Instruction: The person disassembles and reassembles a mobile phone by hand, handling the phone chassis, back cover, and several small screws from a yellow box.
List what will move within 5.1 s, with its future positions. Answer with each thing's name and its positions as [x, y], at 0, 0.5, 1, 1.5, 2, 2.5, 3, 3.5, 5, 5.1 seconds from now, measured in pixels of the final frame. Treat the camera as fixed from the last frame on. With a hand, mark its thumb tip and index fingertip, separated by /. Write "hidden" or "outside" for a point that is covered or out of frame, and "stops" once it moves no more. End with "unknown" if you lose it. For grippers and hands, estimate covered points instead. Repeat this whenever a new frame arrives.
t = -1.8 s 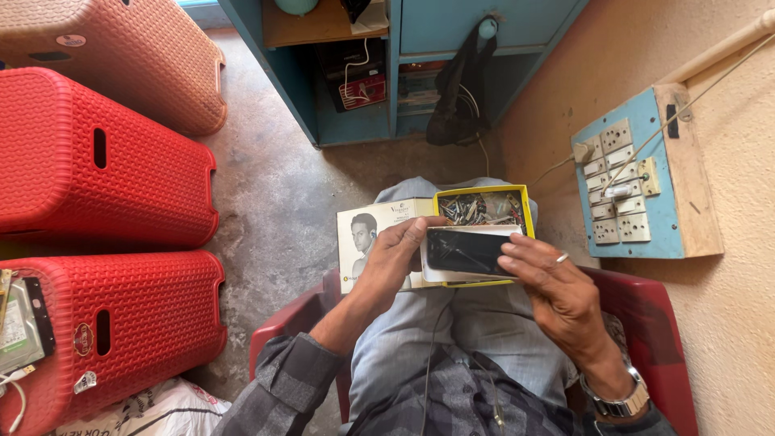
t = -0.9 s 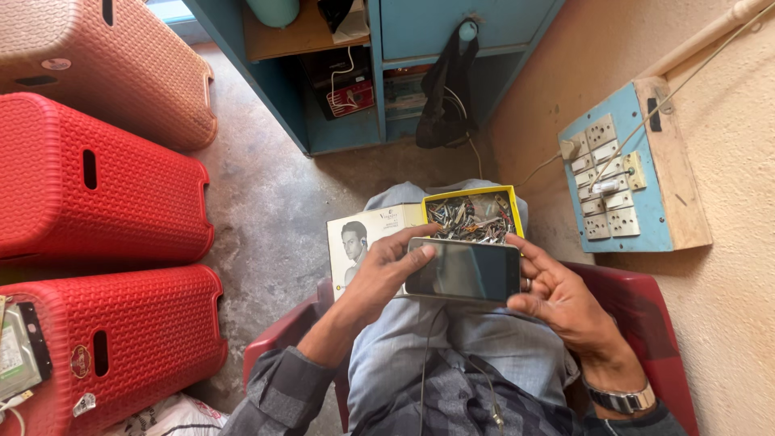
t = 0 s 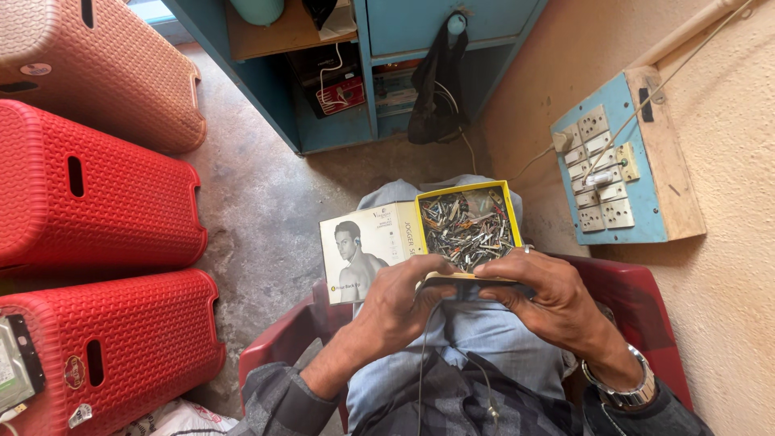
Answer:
black smartphone body: [475, 287] [473, 291] [473, 293] [471, 295] [470, 296] [468, 288] [466, 289] [467, 294] [435, 306] [435, 307]
left hand: [448, 291]/[443, 263] [451, 294]/[447, 264] [452, 293]/[450, 266] [451, 293]/[451, 269] [450, 294]/[453, 275] [449, 294]/[448, 268] [450, 295]/[449, 272] [452, 295]/[454, 275] [429, 272]/[437, 257] [430, 274]/[438, 259]
right hand: [483, 297]/[481, 268] [485, 300]/[468, 272] [483, 301]/[470, 275] [481, 302]/[474, 276] [479, 301]/[475, 274] [483, 300]/[469, 276] [483, 299]/[467, 275] [480, 303]/[467, 277] [449, 311]/[449, 274] [450, 312]/[450, 274]

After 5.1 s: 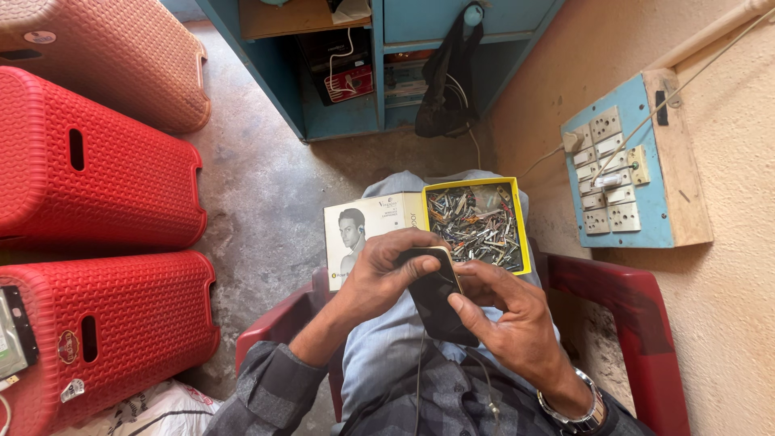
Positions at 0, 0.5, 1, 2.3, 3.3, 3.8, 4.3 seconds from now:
black smartphone body: [441, 298] [438, 293] [439, 292] [441, 253] [482, 267] [474, 265] [475, 263]
left hand: [438, 265]/[446, 250] [434, 258]/[439, 246] [432, 258]/[440, 246] [403, 224]/[401, 193] [482, 312]/[466, 224] stops
right hand: [455, 304]/[457, 266] [452, 301]/[459, 266] [453, 300]/[459, 272] [498, 287]/[484, 247] [543, 279]/[511, 228] [527, 280]/[507, 233] [530, 279]/[510, 235]

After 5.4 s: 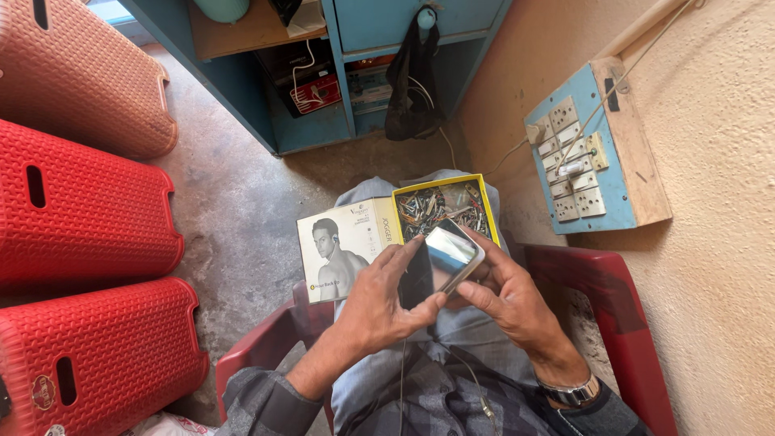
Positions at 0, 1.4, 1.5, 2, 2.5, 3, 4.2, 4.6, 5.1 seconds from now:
black smartphone body: [436, 265] [396, 342] [397, 339] [406, 326] [465, 314] [454, 315] [424, 333] stops
white phone back cover: [448, 272] [562, 230] [554, 233] [552, 236] [558, 238] [533, 244] [466, 244] [466, 241] [469, 231]
left hand: [438, 301]/[414, 239] [391, 375]/[397, 318] [397, 373]/[400, 319] [406, 364]/[410, 317] [457, 350]/[465, 309] [453, 344]/[443, 312] [424, 251]/[423, 242] [430, 253]/[426, 241] [435, 262]/[427, 236]
right hand: [464, 286]/[460, 233] [596, 239]/[615, 201] [587, 240]/[607, 202] [584, 244]/[602, 207] [593, 246]/[607, 209] [567, 248]/[583, 210] [486, 257]/[493, 238] [438, 254]/[442, 244] [441, 253]/[447, 238]

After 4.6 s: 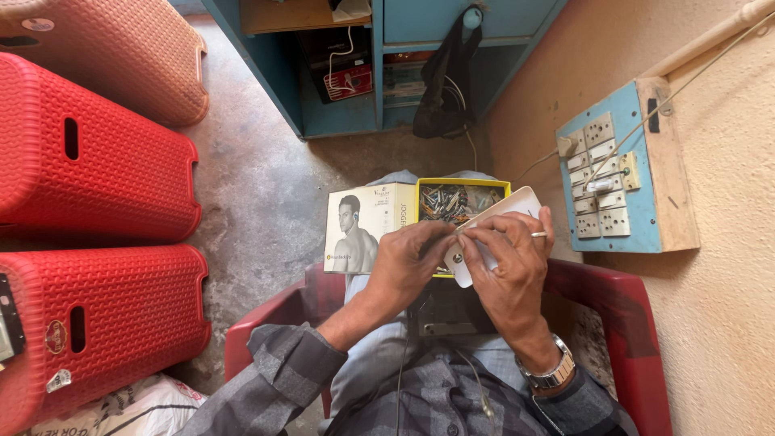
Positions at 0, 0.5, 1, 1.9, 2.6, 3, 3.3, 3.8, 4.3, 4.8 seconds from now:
white phone back cover: [492, 233] [497, 222] [498, 223] [423, 162] [425, 199] [423, 195] [425, 196] [429, 198] [483, 277] [460, 238]
left hand: [453, 239]/[450, 228] [458, 249]/[454, 222] [455, 249]/[450, 218] [379, 184]/[388, 173] [390, 226]/[404, 236] [387, 224]/[400, 233] [388, 223]/[401, 232] [393, 223]/[405, 233] [437, 281]/[439, 272] [405, 249]/[411, 258]
right hand: [461, 242]/[467, 231] [464, 241]/[474, 226] [463, 244]/[469, 229] [496, 242]/[506, 240] [450, 266]/[452, 253] [462, 261]/[460, 252] [464, 263]/[462, 254] [455, 266]/[457, 256] [514, 303]/[516, 286] [497, 266]/[502, 253]

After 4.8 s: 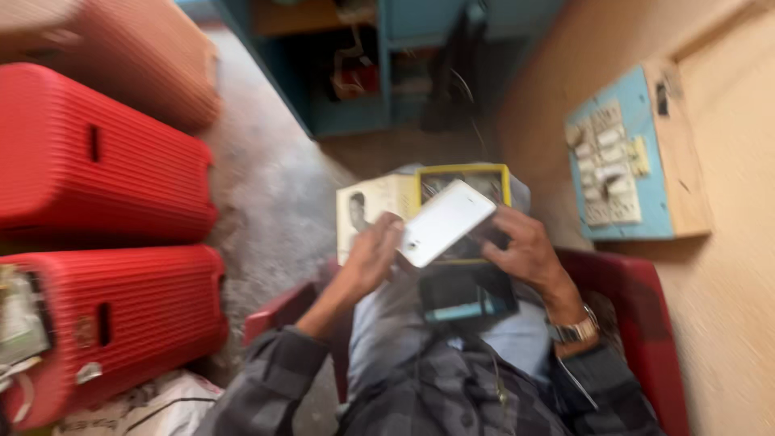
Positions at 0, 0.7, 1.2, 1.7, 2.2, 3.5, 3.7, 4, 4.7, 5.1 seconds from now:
white phone back cover: [446, 224] [401, 194] [414, 205] [407, 201] [415, 203] [410, 200] [410, 202] [408, 211] [404, 215] [402, 207]
left hand: [392, 239]/[399, 248] [354, 208]/[368, 216] [364, 215]/[380, 223] [362, 216]/[376, 225] [368, 217]/[383, 226] [358, 208]/[372, 217] [359, 207]/[372, 216] [361, 209]/[375, 217] [350, 201]/[375, 207] [349, 199]/[374, 200]
right hand: [483, 249]/[487, 236] [437, 253]/[426, 239] [426, 245]/[421, 232] [438, 243]/[435, 229] [439, 249]/[435, 237] [445, 246]/[446, 235] [442, 251]/[444, 242] [445, 247]/[451, 238] [476, 243]/[467, 225] [479, 237]/[471, 213]

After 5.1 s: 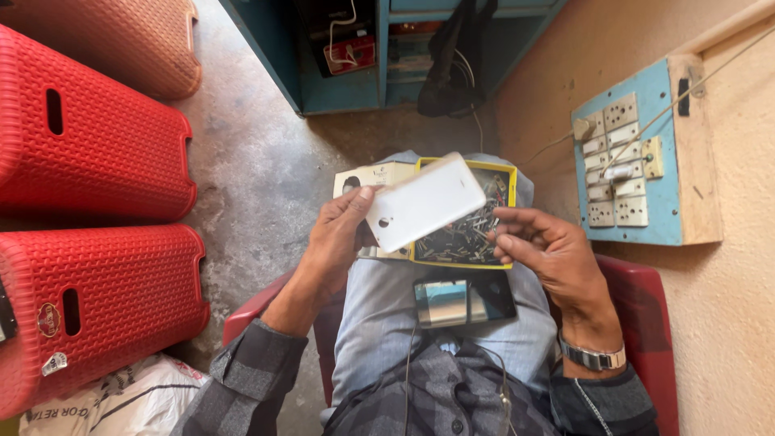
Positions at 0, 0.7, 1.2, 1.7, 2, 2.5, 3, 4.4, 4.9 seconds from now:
white phone back cover: [424, 202] [434, 191] [435, 188] [434, 228] [428, 240] [421, 215] [430, 193] [434, 210] [432, 207]
yellow box of small parts with flap lid: [464, 214] [464, 214] [464, 214] [464, 214] [464, 214] [461, 258] [458, 222] stops
left hand: [368, 189]/[394, 192] [380, 203]/[402, 203] [381, 199]/[404, 202] [388, 233]/[406, 230] [391, 250]/[403, 259] [384, 218]/[397, 216] [384, 208]/[402, 203] stops
right hand: [503, 241]/[495, 214] [467, 260]/[463, 250] [481, 240]/[481, 234] [468, 272]/[473, 265] [459, 291]/[456, 279] [494, 247]/[507, 230] [495, 233]/[501, 212] [466, 251]/[464, 241] [465, 254]/[463, 243]

